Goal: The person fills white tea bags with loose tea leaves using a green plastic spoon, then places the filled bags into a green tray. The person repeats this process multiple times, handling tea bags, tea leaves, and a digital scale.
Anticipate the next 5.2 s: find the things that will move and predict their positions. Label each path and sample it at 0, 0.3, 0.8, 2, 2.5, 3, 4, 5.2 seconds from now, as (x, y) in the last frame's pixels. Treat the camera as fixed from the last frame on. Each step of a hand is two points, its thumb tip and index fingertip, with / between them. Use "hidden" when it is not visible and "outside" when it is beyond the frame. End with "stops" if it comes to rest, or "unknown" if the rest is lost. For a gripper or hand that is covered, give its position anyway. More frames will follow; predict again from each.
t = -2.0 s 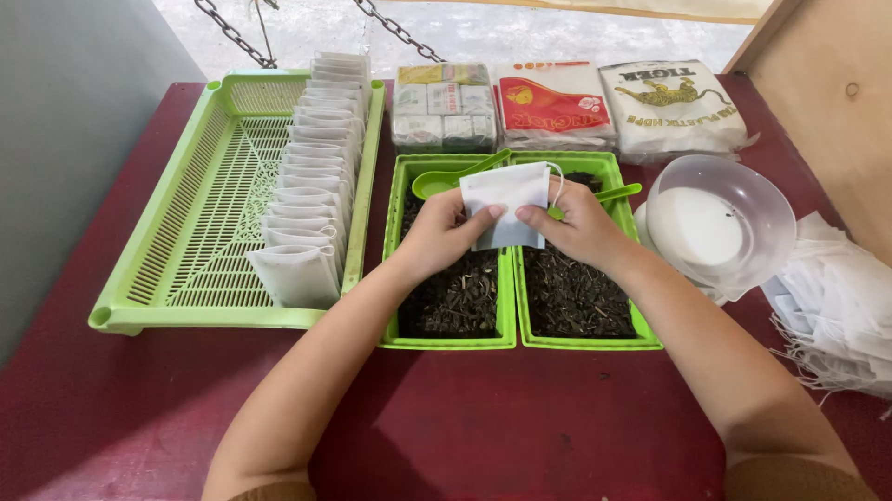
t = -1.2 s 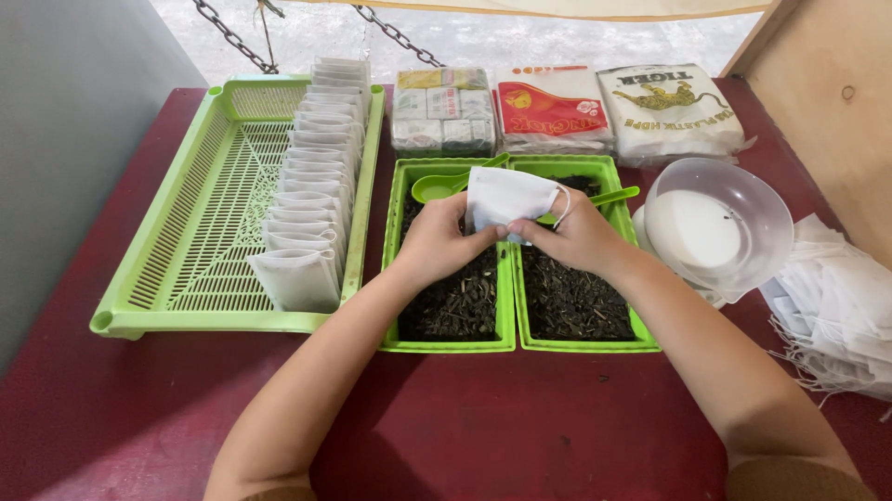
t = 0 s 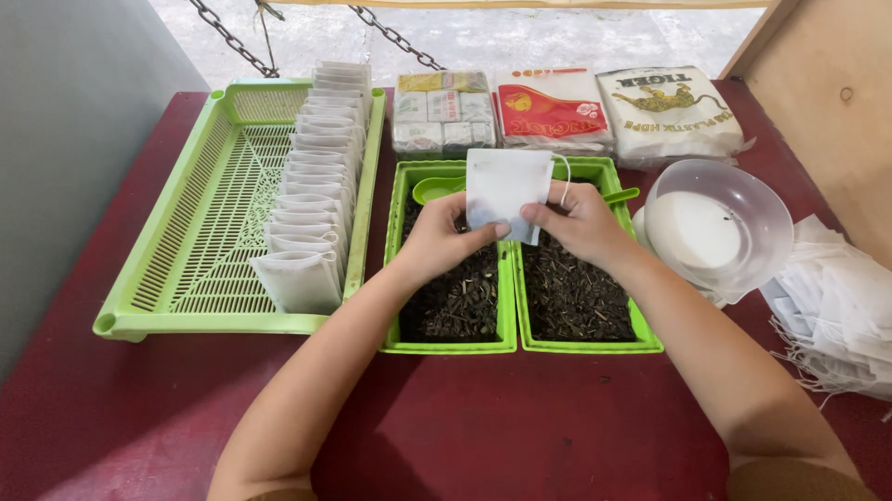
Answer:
left hand: (507, 229)/(496, 220) (511, 238)/(510, 220) (509, 215)/(507, 207) (491, 204)/(488, 211) (490, 206)/(487, 211) (500, 223)/(489, 207) (503, 227)/(490, 208) (496, 220)/(489, 204)
right hand: (521, 212)/(516, 210) (524, 202)/(512, 207) (530, 191)/(516, 196) (523, 204)/(526, 180) (524, 203)/(527, 181) (531, 201)/(532, 187) (539, 182)/(531, 204) (515, 208)/(513, 215)

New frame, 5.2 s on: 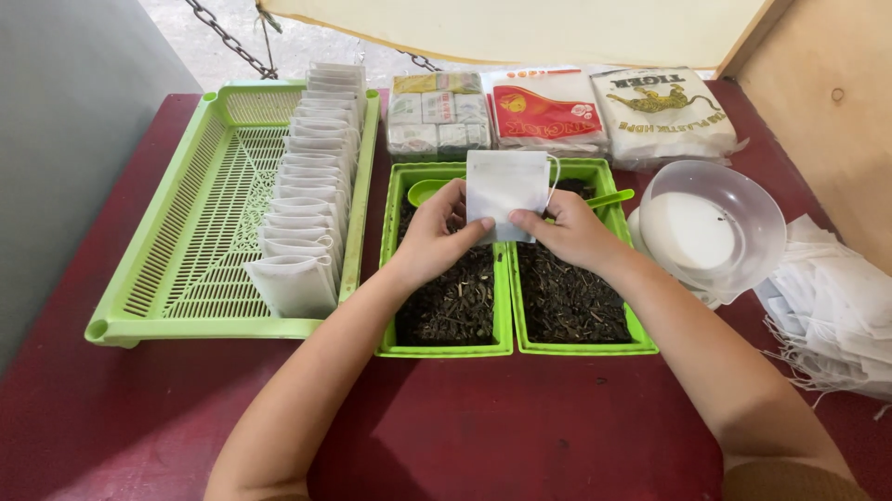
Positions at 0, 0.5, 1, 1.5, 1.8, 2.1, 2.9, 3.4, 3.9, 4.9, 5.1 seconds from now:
white tea bag with tea leaves: (506, 195) (500, 209) (500, 198) (500, 199) (504, 200) (509, 200) (613, 184) (733, 189) (721, 188) stops
left hand: (491, 222)/(484, 206) (473, 197)/(472, 207) (487, 211)/(478, 207) (486, 215)/(479, 204) (488, 220)/(481, 208) (495, 224)/(482, 213) (574, 207)/(587, 200) (674, 208)/(699, 202) (677, 201)/(686, 184) (691, 220)/(685, 208) (695, 218)/(687, 206)
right hand: (510, 210)/(508, 217) (505, 235)/(501, 230) (509, 223)/(502, 211) (512, 217)/(503, 204) (514, 211)/(505, 199) (520, 202)/(513, 192) (639, 179)/(637, 135) (762, 186)/(737, 156) (766, 167)/(781, 130) (795, 167)/(803, 140) (787, 170)/(797, 141)

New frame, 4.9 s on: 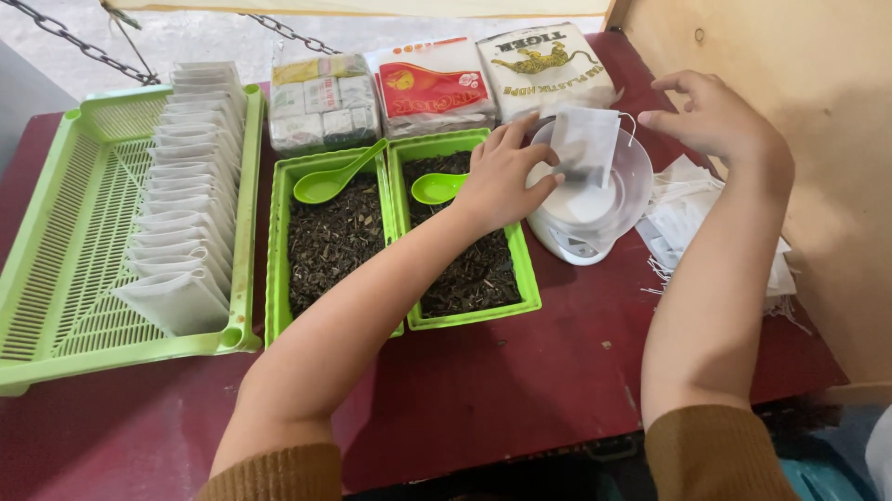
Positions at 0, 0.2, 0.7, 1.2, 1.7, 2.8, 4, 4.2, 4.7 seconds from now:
white tea bag with tea leaves: (583, 146) (583, 146) (583, 146) (579, 144) (517, 177) (292, 283) (150, 324) (134, 335) (92, 327)
left hand: (561, 180)/(557, 169) (564, 178)/(560, 166) (556, 182)/(553, 166) (553, 182)/(545, 151) (495, 156)/(499, 145) (285, 263)/(280, 261) (96, 320)/(103, 325) (66, 332)/(77, 334) (9, 319)/(27, 327)
right hand: (642, 116)/(653, 88) (637, 119)/(648, 90) (612, 115)/(625, 101) (610, 113)/(614, 120) (534, 141)/(538, 137) (321, 250)/(314, 246) (184, 300)/(200, 292) (161, 312)/(170, 302) (101, 304)/(117, 294)

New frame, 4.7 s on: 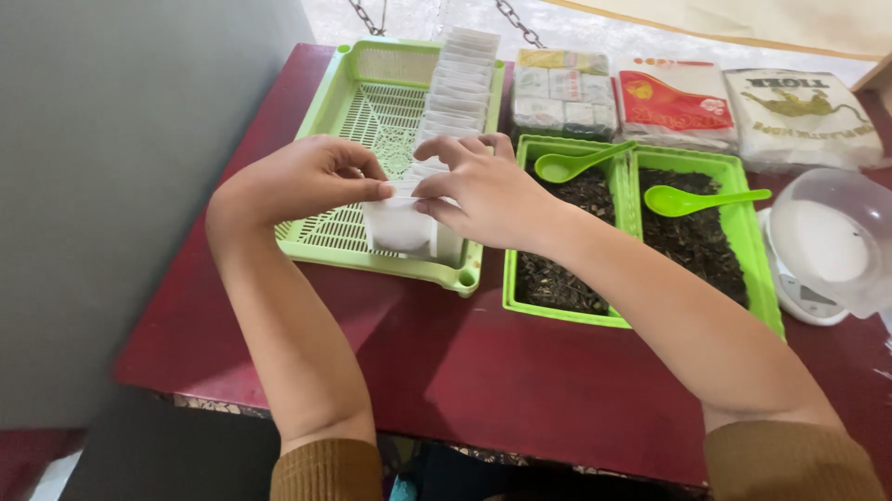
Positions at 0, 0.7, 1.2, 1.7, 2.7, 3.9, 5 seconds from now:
white tea bag with tea leaves: (400, 223) (425, 232) (429, 228) (397, 139) (391, 44) (423, 51) (435, 42)
left hand: (381, 194)/(378, 205) (394, 209)/(403, 218) (400, 202)/(411, 191) (326, 44)/(361, 53) (362, 20)/(365, 21) (395, 31)/(409, 18) (537, 80)/(553, 63)
right hand: (419, 206)/(421, 202) (441, 229)/(449, 226) (446, 231)/(455, 228) (421, 126)/(431, 140) (399, 26)/(402, 30) (438, 30)/(435, 35) (690, 125)/(670, 113)

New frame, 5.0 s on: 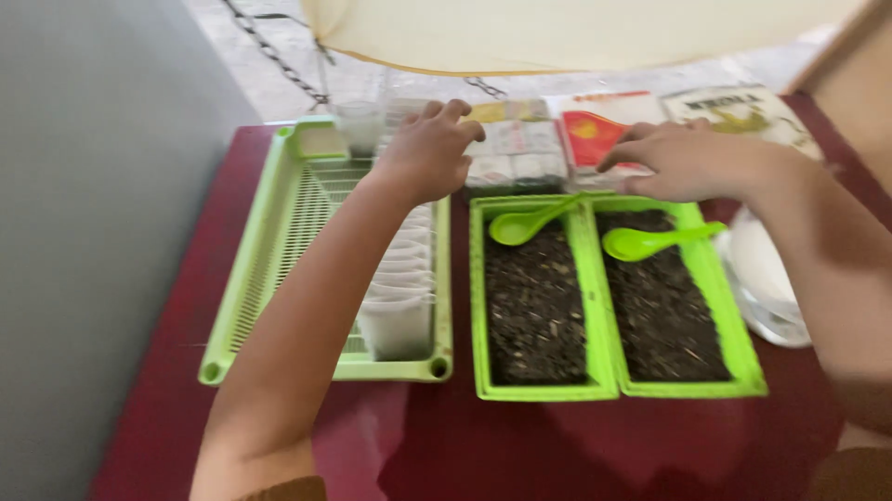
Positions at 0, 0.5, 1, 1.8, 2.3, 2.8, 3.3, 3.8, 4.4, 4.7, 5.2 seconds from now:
empty white tea bag: hidden hidden outside (832, 241) (642, 255) (611, 274) (610, 290) (595, 296) (593, 295) (592, 291) (601, 293)
left hand: (465, 160)/(478, 139) (795, 281)/(813, 261) (888, 354)/outside (742, 249)/(781, 242) (610, 241)/(629, 205) (598, 255)/(597, 251) (610, 257)/(618, 258) (577, 278)/(572, 275) (585, 278)/(580, 277) (579, 284)/(571, 276) (583, 287)/(576, 279)
right hand: (616, 186)/(597, 170) outside outside (850, 199)/(813, 196) (680, 229)/(672, 208) (641, 255)/(639, 247) (644, 261)/(630, 258) (633, 268)/(623, 263) (616, 284)/(623, 280) (622, 275)/(631, 273) (618, 281)/(642, 279)

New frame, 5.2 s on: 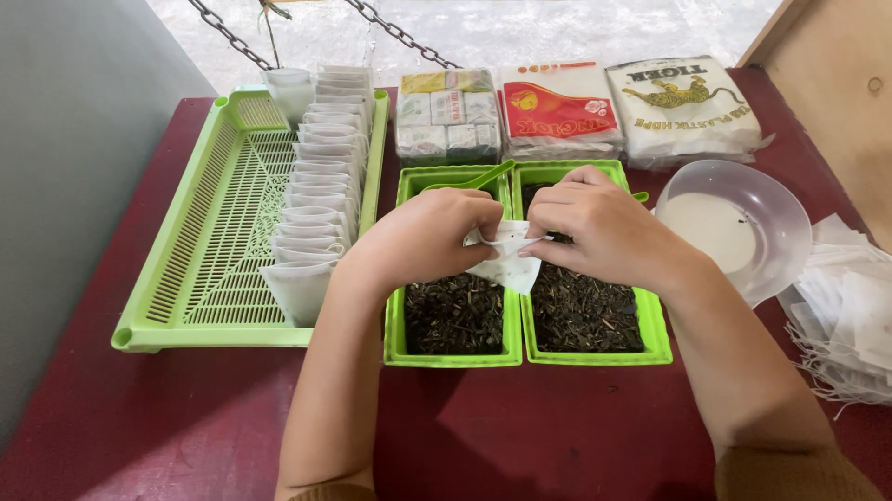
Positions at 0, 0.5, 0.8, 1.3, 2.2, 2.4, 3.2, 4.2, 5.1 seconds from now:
empty white tea bag: (507, 257) (504, 245) (505, 229) (509, 237) (513, 254) (507, 239) (515, 204) stops
left hand: (487, 251)/(482, 243) (491, 236)/(486, 236) (487, 229)/(481, 222) (497, 225)/(503, 210) (499, 233)/(491, 222) (496, 225)/(497, 223) (509, 235)/(506, 129) (497, 224)/(511, 175) (491, 226)/(516, 168)
right hand: (526, 245)/(548, 243) (526, 239)/(541, 236) (529, 227)/(541, 226) (531, 226)/(545, 219) (528, 229)/(548, 221) (530, 228)/(546, 222) (534, 217)/(564, 217) (535, 217)/(562, 220) (538, 215)/(556, 215)

